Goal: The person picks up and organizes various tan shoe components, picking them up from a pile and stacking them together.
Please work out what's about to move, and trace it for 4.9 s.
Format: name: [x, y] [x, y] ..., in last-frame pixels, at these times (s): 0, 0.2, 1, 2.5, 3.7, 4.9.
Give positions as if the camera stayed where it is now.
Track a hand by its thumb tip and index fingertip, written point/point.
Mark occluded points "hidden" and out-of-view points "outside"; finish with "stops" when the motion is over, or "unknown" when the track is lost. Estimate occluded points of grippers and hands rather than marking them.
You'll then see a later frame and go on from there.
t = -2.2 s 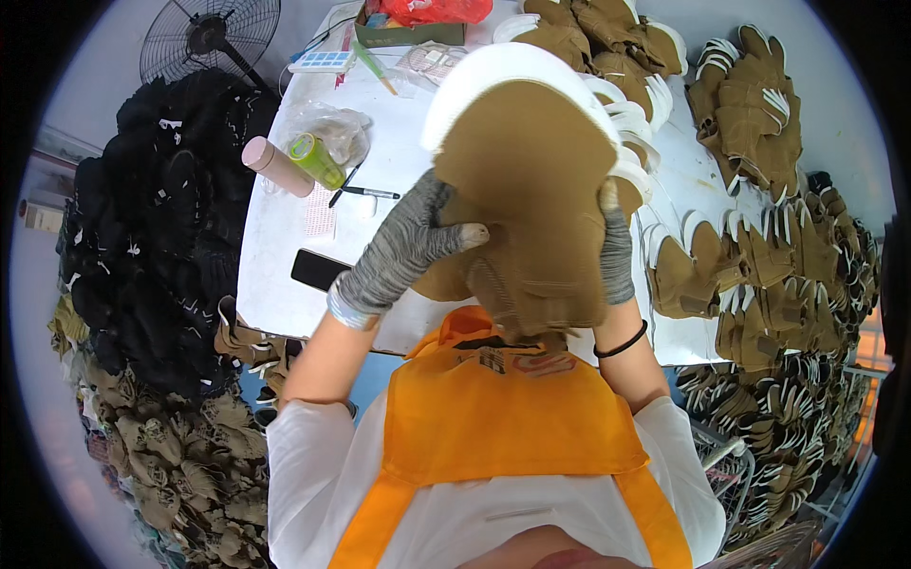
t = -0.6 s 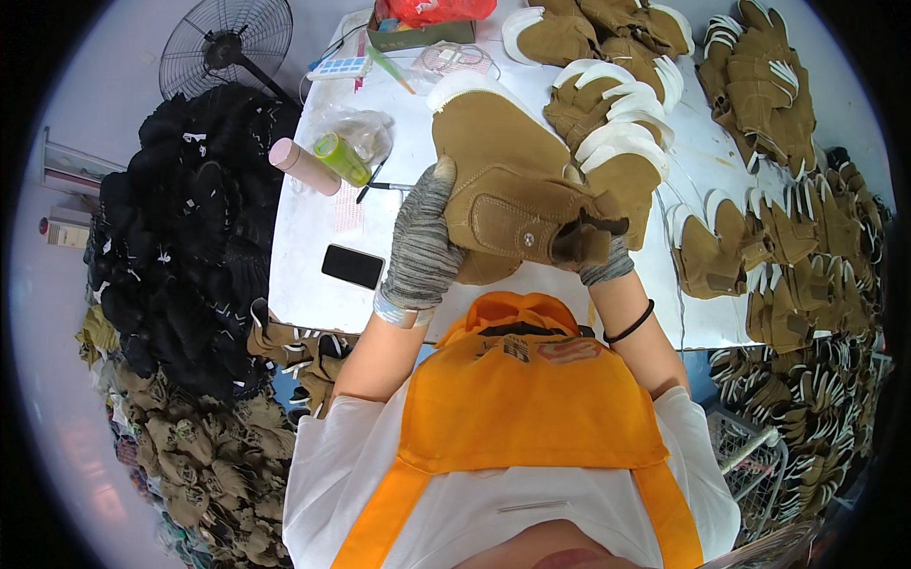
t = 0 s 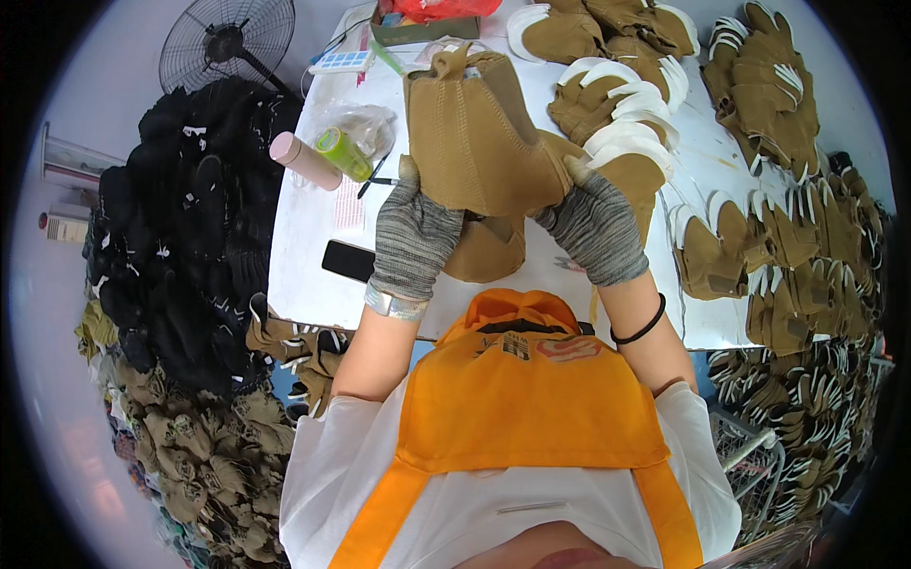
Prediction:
tan shoe upper with white toe: [481, 135] [467, 140] [366, 127] [447, 184] [482, 213] [519, 186]
pink thread snips: [569, 265] [569, 265] hidden hidden [569, 272] [545, 232]
left hand: [408, 170]/[438, 149] [421, 174]/[430, 153] [332, 199]/[353, 155] [402, 179]/[382, 168] [447, 216]/[429, 207] [510, 144]/[499, 161]
right hand: [577, 160]/[544, 146] [564, 155]/[530, 150] [413, 201]/[414, 153] [487, 219]/[491, 170] [578, 274]/[583, 270] [547, 198]/[548, 179]

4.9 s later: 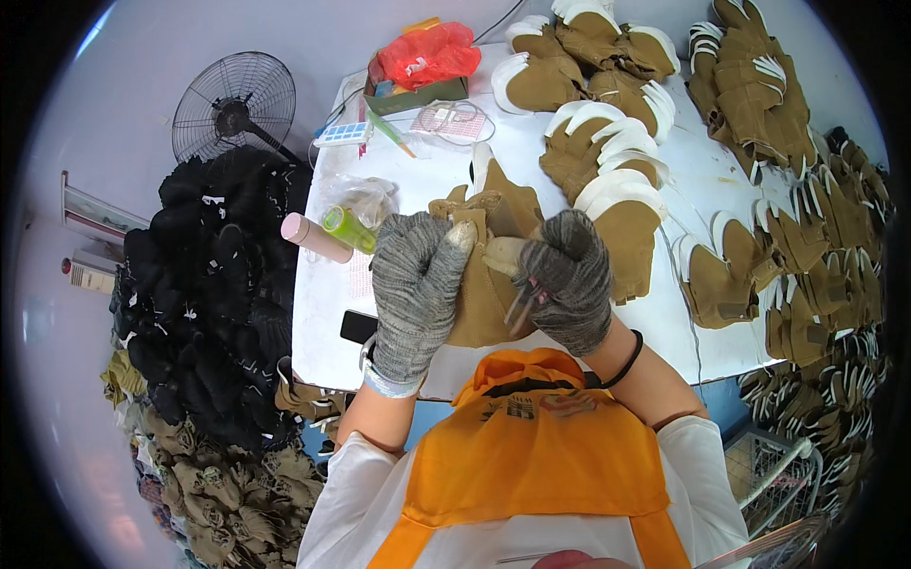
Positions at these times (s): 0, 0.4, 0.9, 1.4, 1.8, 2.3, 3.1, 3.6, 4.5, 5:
tan shoe upper with white toe: [484, 270] [492, 268] [481, 266] [483, 266] [513, 271] [467, 282] [449, 279] [467, 290] [475, 286] [481, 280]
pink thread snips: [521, 304] [585, 259] [503, 229] [503, 217] [569, 204] [532, 228] [514, 268] [445, 219] [553, 282] [584, 302]
left hand: [468, 234]/[462, 249] [458, 218]/[456, 234] [453, 201]/[469, 200] [461, 201]/[474, 204] [513, 293]/[517, 275] [477, 331]/[470, 329] [464, 358]/[452, 363] [459, 330]/[423, 261] [476, 298]/[442, 260] [476, 312]/[426, 266]
right hand: [515, 275]/[513, 258] [519, 266]/[529, 235] [512, 245]/[516, 215] [511, 237]/[513, 209] [553, 215]/[545, 214] [507, 249]/[501, 247] [479, 280]/[482, 267] [436, 243]/[439, 232] [490, 282]/[484, 267] [586, 314]/[591, 299]

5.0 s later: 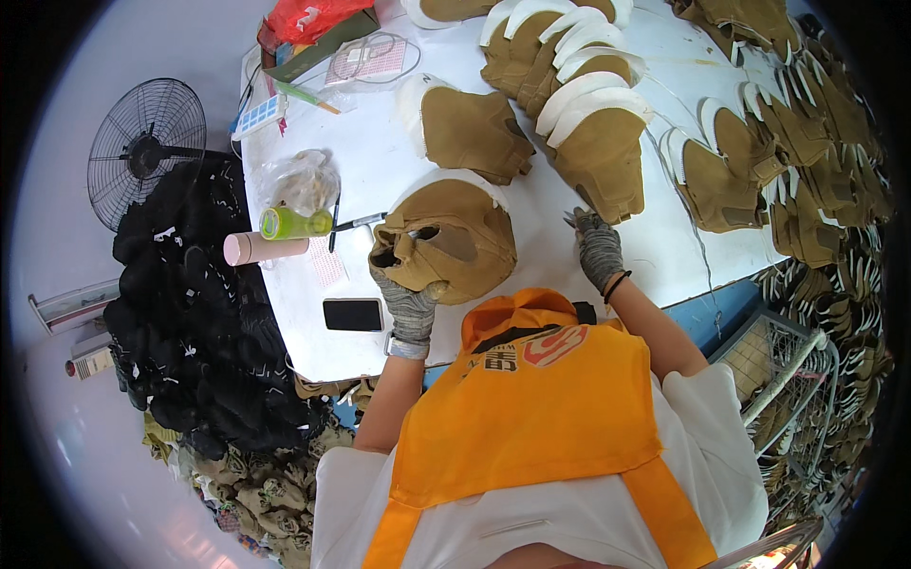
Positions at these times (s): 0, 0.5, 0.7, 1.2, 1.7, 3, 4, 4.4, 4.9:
tan shoe upper with white toe: [448, 239] [449, 249] [451, 258] stops
tan shoe upper with white toe: [467, 131] [460, 123] [449, 121] [436, 88] [461, 71] [502, 433] [599, 310] [639, 279] [697, 271]
left hand: [452, 281]/[383, 241] [452, 300]/[382, 250] [347, 283]/[368, 244] [360, 112]/[357, 97] [423, 151]/[387, 86] [561, 363]/[521, 316] [618, 355]/[573, 243] [516, 297]/[583, 216] [643, 318]/[589, 227]
right hand: [577, 234]/[579, 215] [496, 152]/[503, 153] [492, 135]/[492, 134] [553, 126]/[544, 116] [616, 109]/[609, 92] [645, 302]/[631, 211] [790, 227]/[757, 172] [670, 268]/[735, 200] [701, 294]/[776, 200]

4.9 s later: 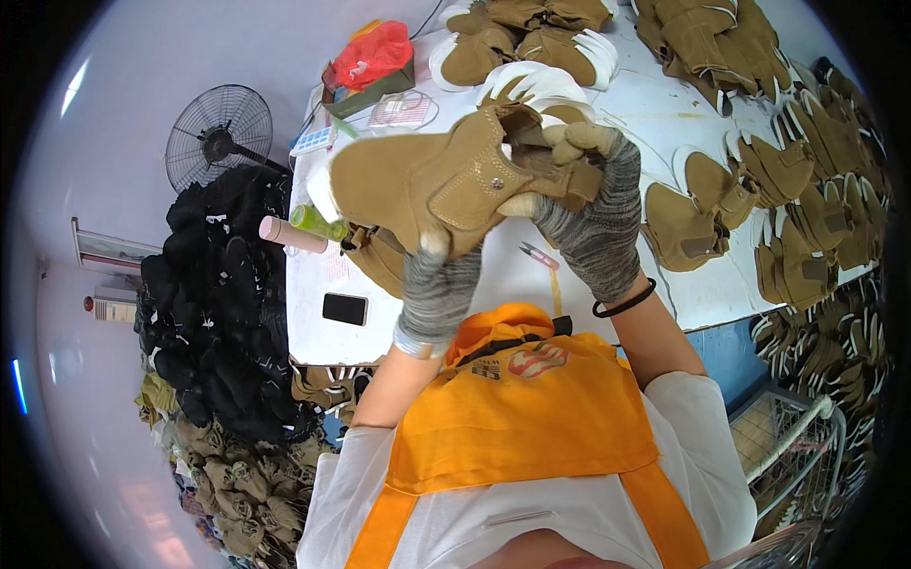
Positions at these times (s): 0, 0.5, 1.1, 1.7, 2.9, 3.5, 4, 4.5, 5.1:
tan shoe upper with white toe: [455, 178] [414, 170] [470, 174] [468, 204] [429, 207] [427, 193] [465, 182] [459, 243] [422, 273]
left hand: [456, 236]/[448, 194] [372, 226]/[394, 180] [416, 206]/[444, 176] [428, 220]/[462, 185] [387, 198]/[422, 170] [370, 217]/[383, 189] [396, 208]/[430, 180] [445, 227]/[453, 187] [470, 234]/[476, 199]
right hand: [507, 220]/[562, 134] [549, 201]/[533, 162] [546, 190]/[531, 191] [526, 196]/[519, 180] [577, 187]/[562, 164] [525, 206]/[499, 191] [554, 192]/[519, 180] [545, 207]/[509, 190] [474, 261]/[465, 224]

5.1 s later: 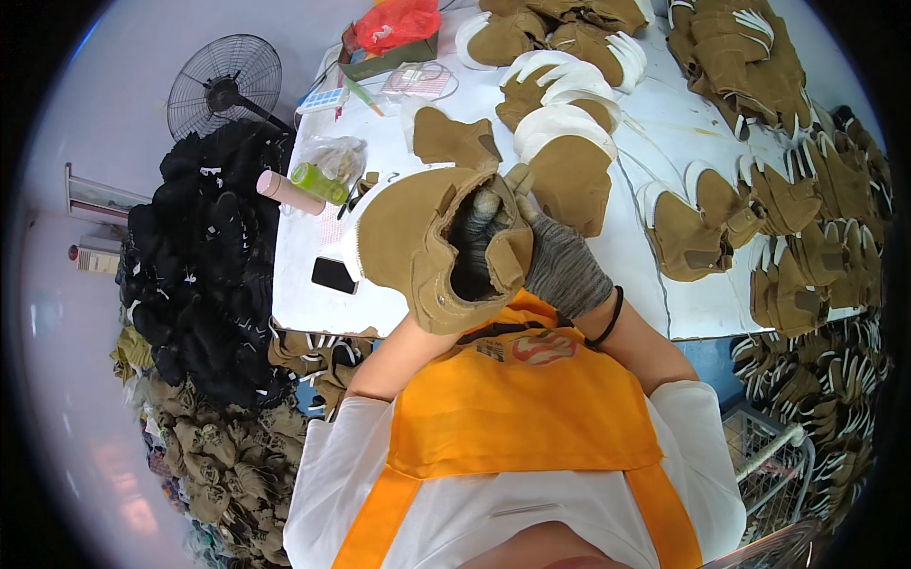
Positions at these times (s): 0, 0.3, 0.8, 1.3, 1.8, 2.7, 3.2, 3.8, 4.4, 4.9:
tan shoe upper with white toe: [438, 245] [442, 258] [432, 244] [537, 201] [512, 258] [529, 281] [526, 303] [519, 304] [521, 297] [553, 290]
left hand: [498, 211]/[506, 177] [473, 220]/[489, 185] [469, 210]/[481, 185] [570, 230]/[537, 133] [517, 188]/[527, 159] [535, 234]/[530, 204] [522, 244]/[529, 217] [551, 239]/[564, 215] [520, 224]/[538, 213] [528, 279]/[548, 240]
right hand: [495, 239]/[488, 201] [502, 262]/[504, 202] [557, 221]/[534, 200] [573, 165]/[571, 146] [558, 187]/[549, 175] [585, 223]/[576, 204] [586, 240]/[577, 210] [574, 263]/[565, 237] [668, 230]/[678, 206] [575, 229]/[617, 190]

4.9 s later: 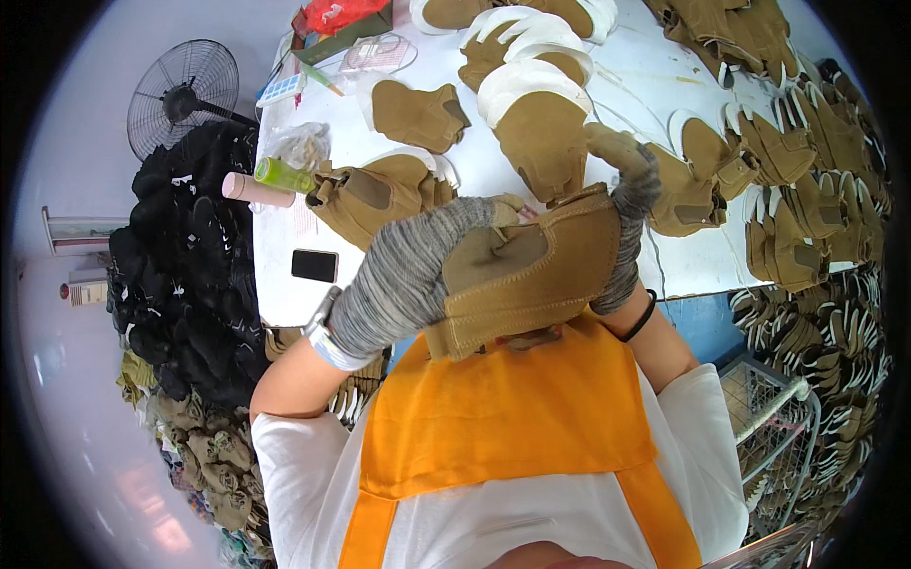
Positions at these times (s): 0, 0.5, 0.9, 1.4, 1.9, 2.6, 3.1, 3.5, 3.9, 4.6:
tan shoe upper with white toe: [527, 270] [526, 260] [484, 247] [467, 253] [477, 241] [465, 211] [439, 229] [423, 227] [416, 225] [456, 246]
pink thread snips: [527, 213] [527, 213] [527, 213] [527, 213] [527, 213] [527, 213] [527, 213] [543, 210] [556, 207] [625, 169]
left hand: [497, 262]/[516, 214] [494, 267]/[495, 223] [443, 223]/[441, 212] [476, 207]/[476, 194] [444, 213]/[445, 198] [423, 200]/[424, 181] [388, 206]/[392, 194] [362, 201]/[367, 184] [353, 203]/[357, 190] [405, 246]/[398, 225]
right hand: [548, 198]/[592, 150] [550, 195]/[551, 153] [634, 167]/[640, 142] [512, 229]/[506, 197] [564, 185]/[591, 121] [583, 150]/[584, 122] [558, 237]/[566, 222] [527, 221]/[533, 207] [548, 235]/[546, 226] [543, 187]/[519, 217]

